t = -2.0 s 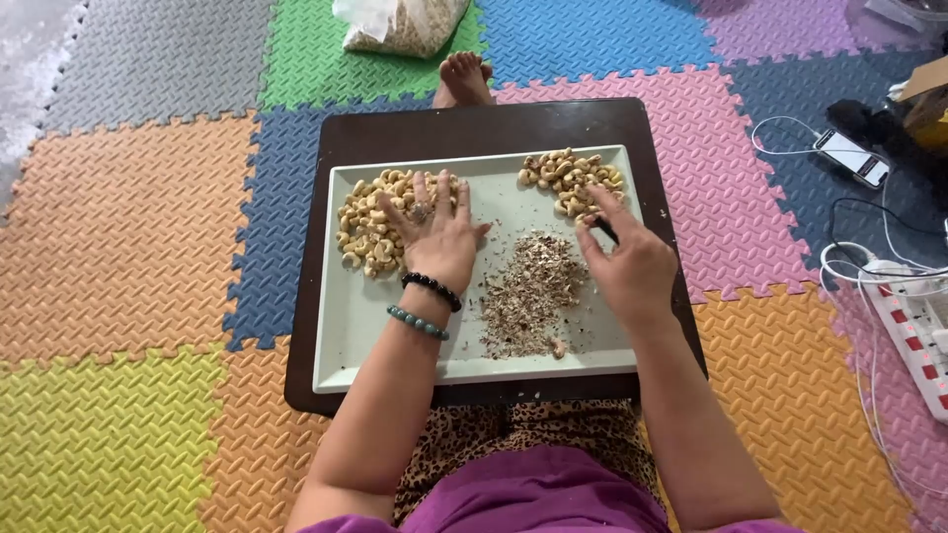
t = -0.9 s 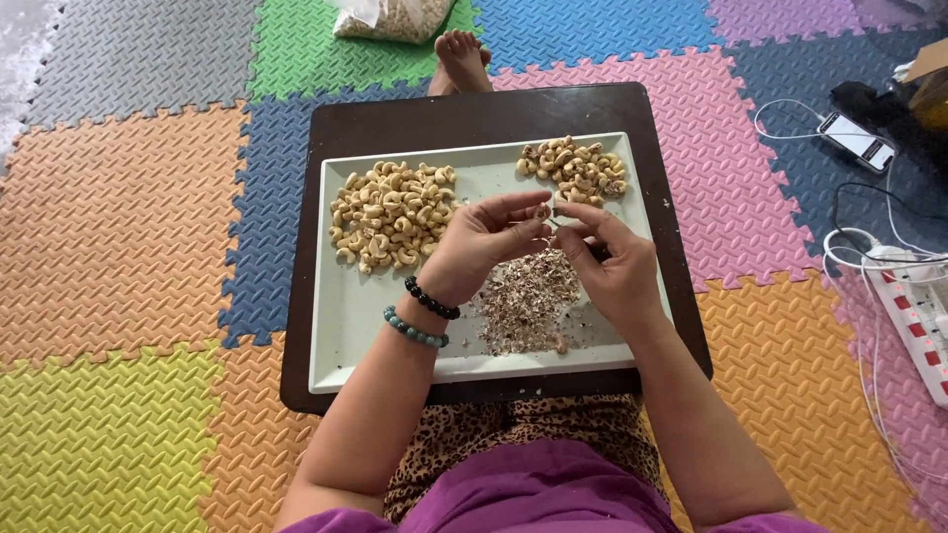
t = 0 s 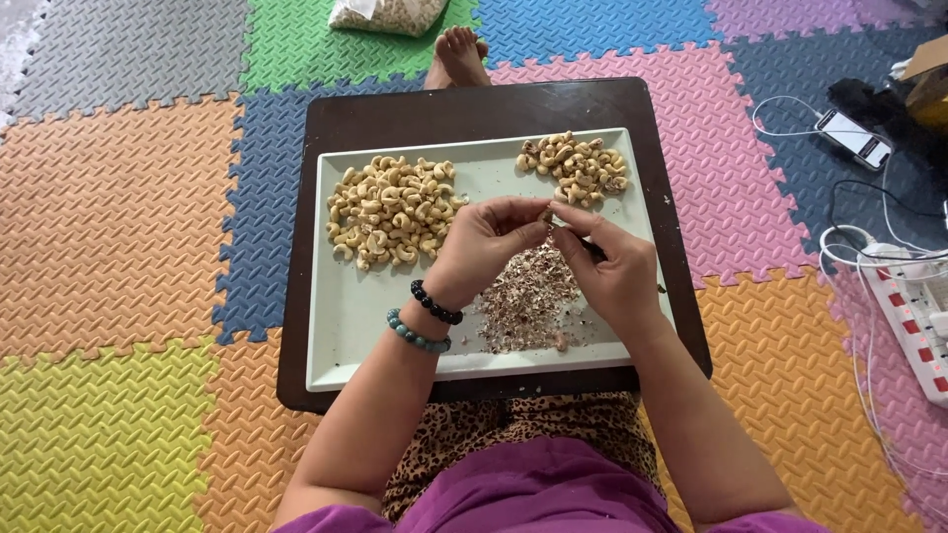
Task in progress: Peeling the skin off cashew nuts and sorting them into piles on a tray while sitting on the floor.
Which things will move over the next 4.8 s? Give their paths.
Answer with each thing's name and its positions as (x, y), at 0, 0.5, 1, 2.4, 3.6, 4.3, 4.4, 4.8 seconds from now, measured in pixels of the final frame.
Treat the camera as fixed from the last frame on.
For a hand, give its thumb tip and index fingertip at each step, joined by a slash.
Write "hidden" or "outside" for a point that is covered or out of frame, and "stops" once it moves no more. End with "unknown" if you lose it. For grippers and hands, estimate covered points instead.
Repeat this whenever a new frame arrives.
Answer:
left hand: (543, 227)/(543, 205) (546, 228)/(542, 211) (551, 227)/(545, 203) (537, 220)/(546, 203) (529, 206)/(538, 199) stops

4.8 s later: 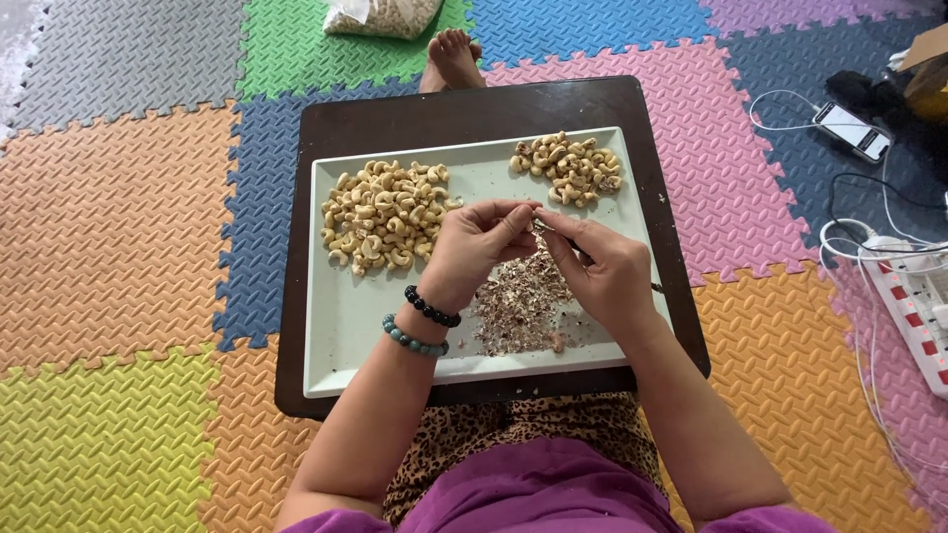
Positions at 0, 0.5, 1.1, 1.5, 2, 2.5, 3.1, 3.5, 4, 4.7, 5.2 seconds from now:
small black-handled knife: (579, 252) (579, 251) (580, 244) (580, 246) (590, 242) (580, 255) (589, 245) (614, 220) (603, 213) (586, 230) (589, 247)
left hand: (523, 209)/(530, 209) (518, 205)/(529, 220) (532, 218)/(533, 207) (531, 218)/(536, 210) (523, 215)/(538, 205) (528, 215)/(539, 205) (517, 213)/(539, 200) (512, 212)/(541, 196) (429, 193)/(430, 189) (530, 234)/(544, 202) (529, 218)/(536, 194)
right hand: (543, 232)/(538, 213) (550, 231)/(543, 217) (551, 224)/(545, 214) (550, 224)/(543, 211) (566, 221)/(552, 203) (551, 230)/(541, 216) (563, 224)/(552, 203) (598, 203)/(605, 164) (603, 218)/(613, 151) (547, 228)/(569, 165) (555, 228)/(548, 197)

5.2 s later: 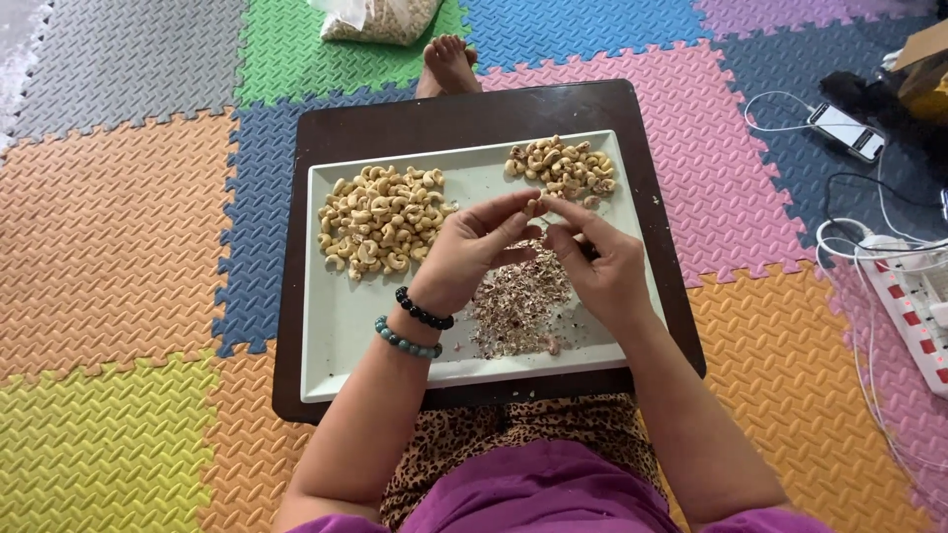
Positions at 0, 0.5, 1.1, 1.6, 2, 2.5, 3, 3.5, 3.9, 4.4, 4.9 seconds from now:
right hand: (550, 227)/(543, 196) (544, 227)/(544, 199) (559, 222)/(552, 202) (556, 217)/(549, 204) (554, 226)/(549, 206) (550, 228)/(541, 211) (551, 226)/(545, 208) (542, 228)/(543, 209) (557, 224)/(551, 213) (555, 226)/(546, 210) (544, 233)/(542, 208)

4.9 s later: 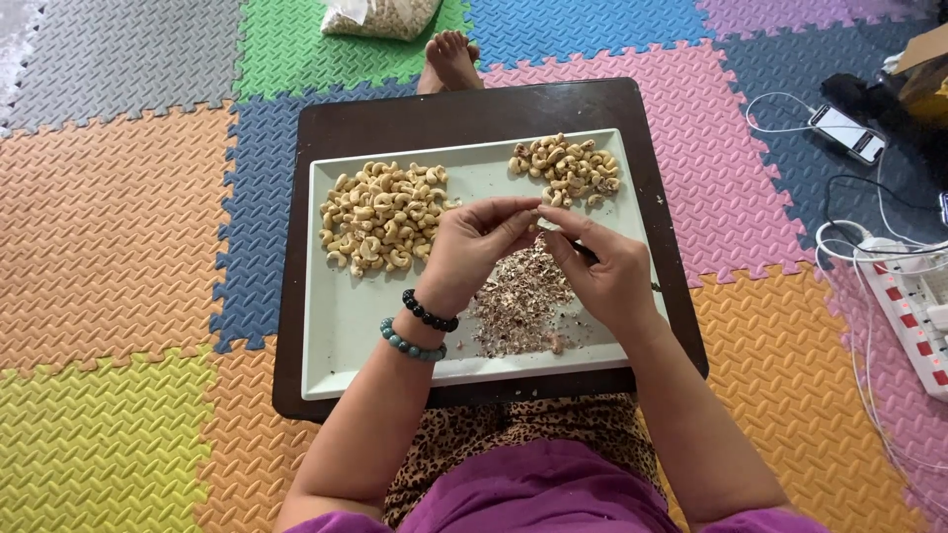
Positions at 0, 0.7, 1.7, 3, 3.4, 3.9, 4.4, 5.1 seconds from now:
left hand: (522, 215)/(531, 203) (521, 215)/(528, 209) (538, 231)/(533, 208) (530, 217)/(536, 194) stops
right hand: (545, 231)/(543, 206) (550, 231)/(539, 218) (551, 227)/(542, 210) (557, 226)/(553, 201) (553, 226)/(549, 206) (558, 225)/(552, 206) (556, 222)/(552, 208) (566, 220)/(560, 207)

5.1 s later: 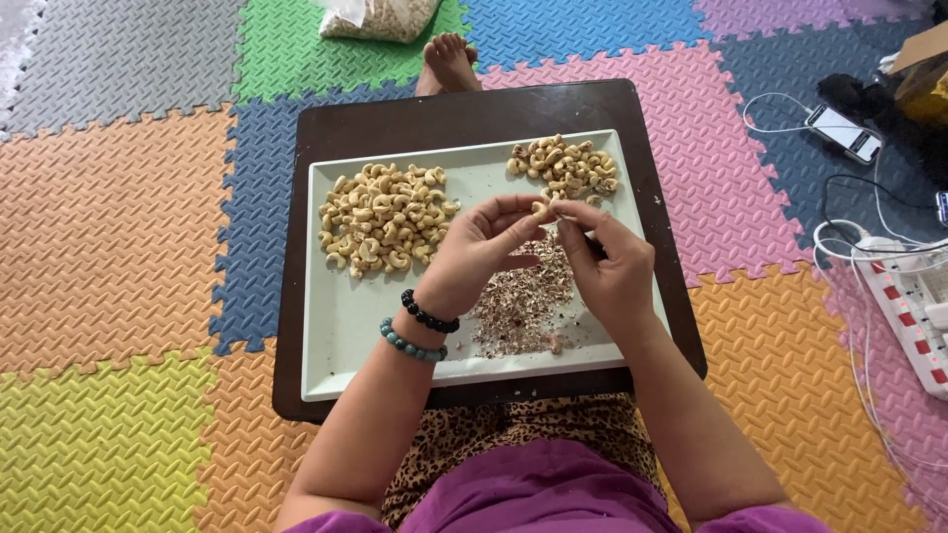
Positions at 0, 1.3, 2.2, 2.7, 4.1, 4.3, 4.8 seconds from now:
left hand: (535, 218)/(538, 202) (517, 200)/(533, 219) (520, 203)/(532, 222) (522, 205)/(533, 223) (535, 218)/(537, 213) (533, 221)/(536, 215) (526, 227)/(534, 221)
right hand: (565, 219)/(559, 206) (550, 232)/(546, 211) (553, 231)/(545, 213) (555, 227)/(546, 215) (556, 222)/(553, 203) (554, 227)/(549, 206) (576, 214)/(566, 197)

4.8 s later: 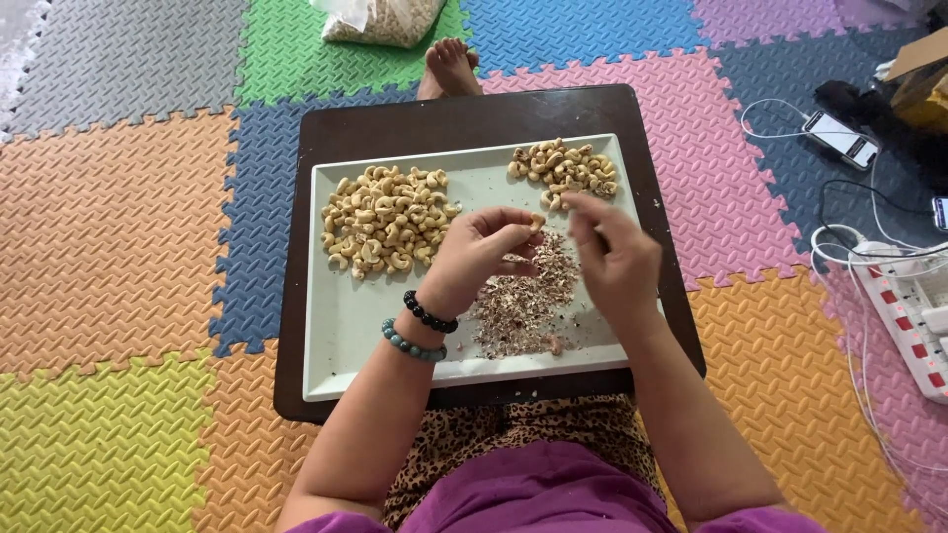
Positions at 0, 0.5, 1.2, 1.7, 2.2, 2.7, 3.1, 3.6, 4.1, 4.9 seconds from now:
small black-handled knife: (600, 240) (606, 210) (565, 233) (574, 238) (575, 249) (579, 245) (581, 245) (590, 241) (582, 248) (588, 249)
left hand: (527, 228)/(535, 222) (420, 193)/(420, 184) (541, 241)/(539, 223) (533, 227)/(533, 209) (535, 229)/(534, 215) (536, 230)/(533, 213) (539, 229)/(534, 216) stops
right hand: (577, 215)/(567, 198) (608, 221)/(614, 154) (550, 237)/(547, 196) (550, 227)/(544, 205) (548, 230)/(542, 212) (546, 231)/(540, 207) (553, 224)/(543, 208) (563, 220)/(554, 203) (550, 228)/(547, 208) (557, 227)/(552, 207)

